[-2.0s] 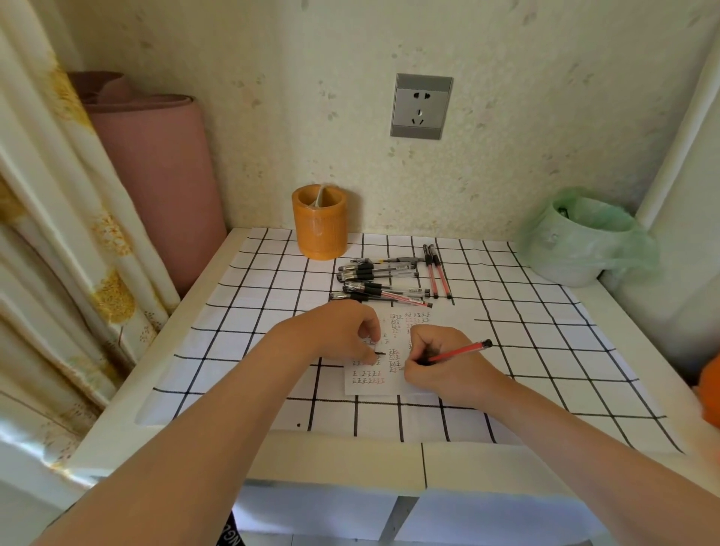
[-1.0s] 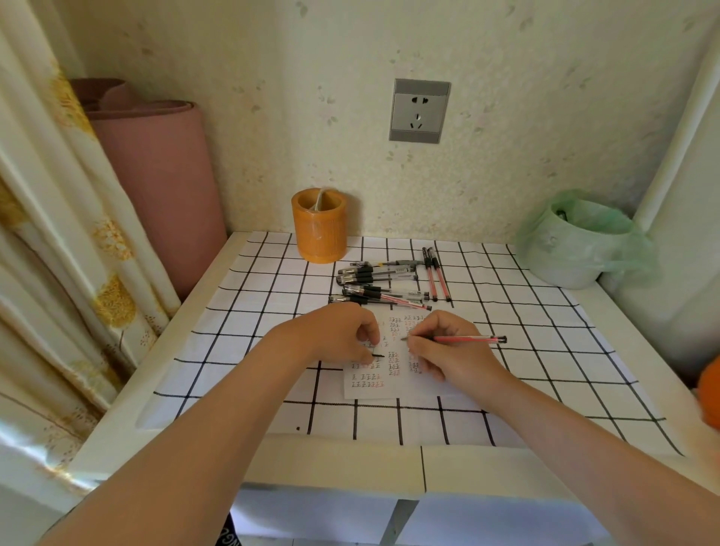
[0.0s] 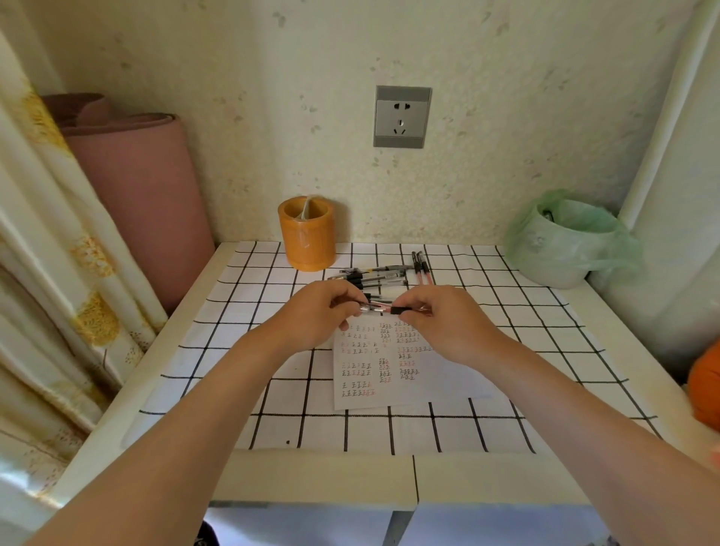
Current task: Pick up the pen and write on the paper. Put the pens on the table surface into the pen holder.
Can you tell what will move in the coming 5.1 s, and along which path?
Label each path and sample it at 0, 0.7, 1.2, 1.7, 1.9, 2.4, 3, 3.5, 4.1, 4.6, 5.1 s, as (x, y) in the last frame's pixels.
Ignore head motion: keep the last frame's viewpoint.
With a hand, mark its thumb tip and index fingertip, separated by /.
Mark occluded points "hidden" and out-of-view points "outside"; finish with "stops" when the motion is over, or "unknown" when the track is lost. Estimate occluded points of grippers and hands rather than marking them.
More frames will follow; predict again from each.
red pen with black grip: (414, 310) (405, 329) (398, 302) (381, 288) (383, 302) (436, 263) (430, 272) (441, 236) (444, 260) (403, 243) (340, 174)
clear pen cap: (368, 307) (389, 329) hidden hidden hidden hidden hidden hidden hidden hidden hidden
bunch of red pens: (423, 272) (423, 272) (423, 272) (423, 272) (423, 272) (423, 272) (428, 269) (442, 235) (446, 256) (404, 241) (338, 171)
left hand: (356, 304)/(366, 304) (388, 320)/(384, 329) (360, 352)/(361, 319) (341, 354)/(347, 317) (340, 353)/(344, 315) (357, 307)/(363, 283) (397, 302)/(389, 263) (406, 249)/(393, 217) (444, 229)/(453, 197) (402, 201)/(409, 207) (295, 144)/(293, 115)
right hand: (401, 311)/(390, 306) (372, 335)/(392, 335) (369, 296)/(402, 316) (386, 288)/(365, 277) (380, 304)/(368, 289) (434, 268)/(427, 267) (418, 281)/(435, 273) (438, 249)/(431, 240) (423, 259)/(424, 246) (399, 250)/(387, 243) (330, 177)/(323, 168)

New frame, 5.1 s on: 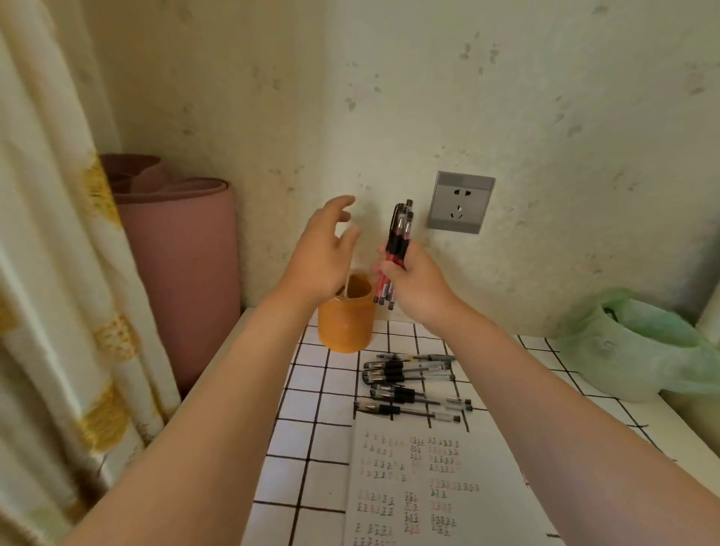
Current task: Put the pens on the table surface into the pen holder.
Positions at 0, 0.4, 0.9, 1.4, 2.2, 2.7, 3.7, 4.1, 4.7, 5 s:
red pen with black grip: (393, 256) (344, 243) (340, 263) (339, 276) (331, 284) (332, 285) (332, 285) hidden hidden hidden
bunch of red pens: (394, 254) (342, 241) (339, 259) (337, 274) (329, 282) stops
bunch of black pens: (405, 373) (405, 373) (405, 373) (405, 373) (405, 373) (404, 369) (395, 331) (390, 236) (370, 269) (354, 285)
left hand: (355, 225)/(354, 195) (316, 279)/(318, 255) (314, 274)/(313, 253) (326, 267)/(318, 233) (320, 270)/(322, 246) (381, 387)/(383, 377) (369, 321)/(369, 311) (330, 275)/(332, 238) (331, 285)/(331, 248) (331, 282)/(334, 247)
right hand: (385, 260)/(378, 250) (335, 244)/(333, 233) (326, 266)/(329, 257) (327, 279)/(333, 284) (368, 280)/(352, 261) (416, 384)/(396, 348) (397, 338)/(388, 337) (375, 238)/(376, 221) (353, 273)/(364, 263) (357, 286)/(383, 246)

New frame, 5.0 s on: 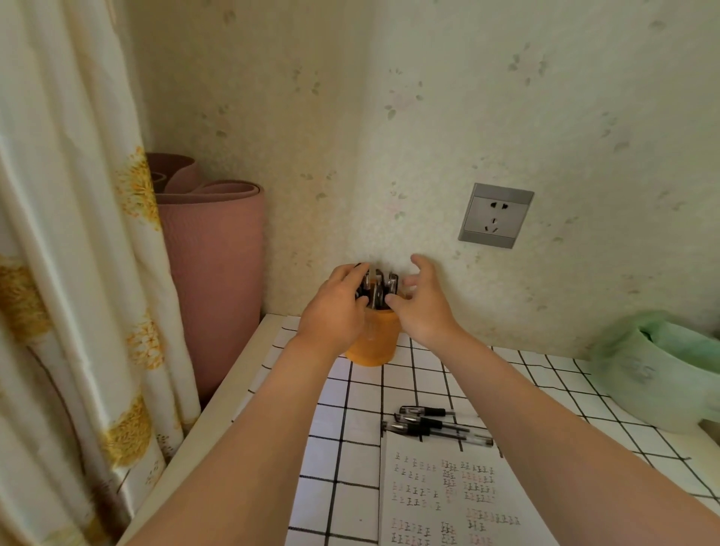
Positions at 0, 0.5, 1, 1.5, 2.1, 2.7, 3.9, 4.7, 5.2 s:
bunch of black pens: (436, 426) (436, 426) (436, 426) (436, 426) (417, 405) (432, 330) (388, 278) (387, 287) (378, 287)
left hand: (361, 292)/(364, 256) (355, 287)/(359, 256) (369, 298)/(360, 250) (419, 388)/(419, 371) (391, 417)/(400, 398) (410, 302)/(412, 283) (359, 286)/(358, 255) (358, 278)/(359, 254) (358, 274)/(357, 253)
right hand: (386, 297)/(413, 256) (382, 281)/(382, 265) (390, 294)/(407, 248) (444, 422)/(419, 383) (433, 411)/(417, 406) (421, 326)/(415, 310) (371, 279)/(395, 239) (367, 294)/(383, 236) (377, 270)/(380, 256)

